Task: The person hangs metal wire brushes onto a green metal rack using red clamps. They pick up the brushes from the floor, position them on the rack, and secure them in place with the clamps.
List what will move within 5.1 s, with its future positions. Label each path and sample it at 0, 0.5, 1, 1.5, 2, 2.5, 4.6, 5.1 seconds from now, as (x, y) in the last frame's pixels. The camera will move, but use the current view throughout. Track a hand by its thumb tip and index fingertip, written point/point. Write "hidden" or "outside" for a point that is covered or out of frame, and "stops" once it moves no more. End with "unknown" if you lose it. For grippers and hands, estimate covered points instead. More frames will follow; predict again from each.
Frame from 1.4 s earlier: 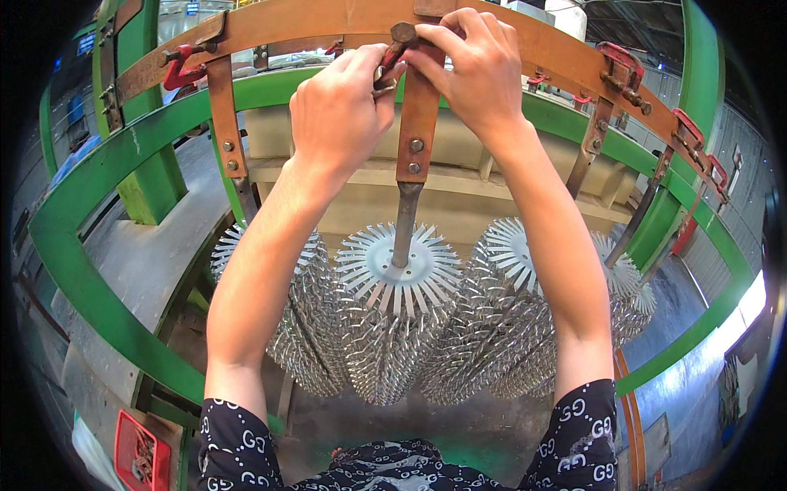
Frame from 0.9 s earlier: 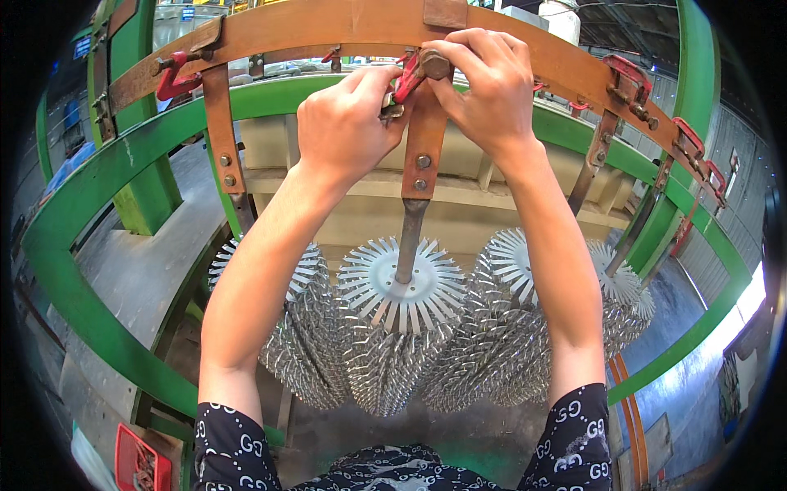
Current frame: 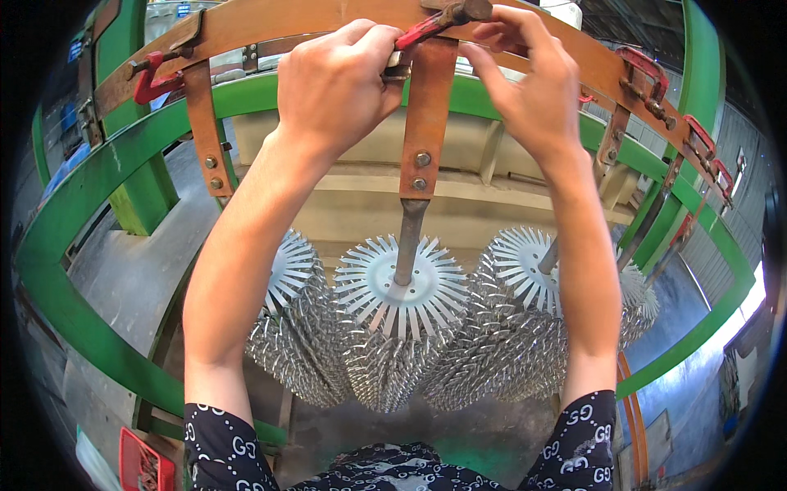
red C-clamp with rusty bolt: (414, 36) (408, 35) (375, 64) (356, 16) (400, 40) (404, 43) (376, 21) hidden
left hand: (391, 64)/(394, 42) (398, 54)/(395, 40) (399, 46)/(399, 34) (381, 33)/(370, 12) (384, 63)/(389, 43) (383, 62)/(382, 47) (403, 40)/(375, 17) (427, 40)/(414, 38)
right hand: (471, 48)/(482, 10) (481, 25)/outside (511, 53)/(511, 50) (457, 56)/(459, 51) (451, 41)/(428, 41) (468, 51)/(493, 60) unknown

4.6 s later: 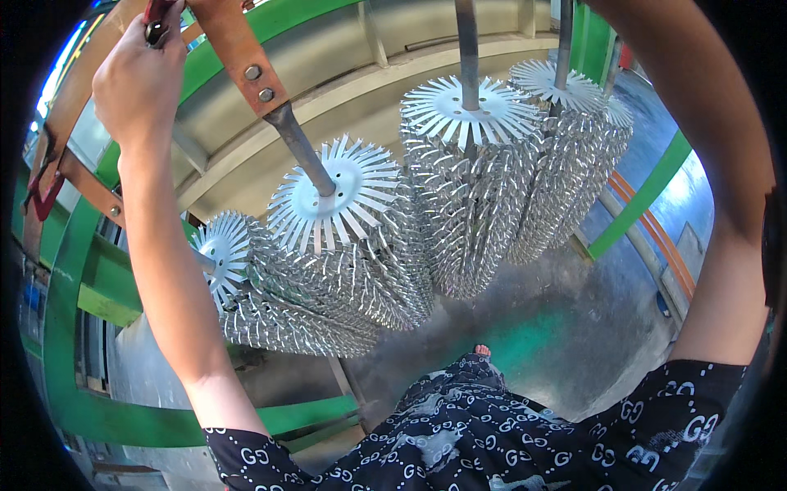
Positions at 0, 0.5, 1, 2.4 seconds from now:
red C-clamp with rusty bolt: (157, 14) hidden hidden outside
left hand: (185, 7)/(158, 10) outside outside (178, 0)/outside

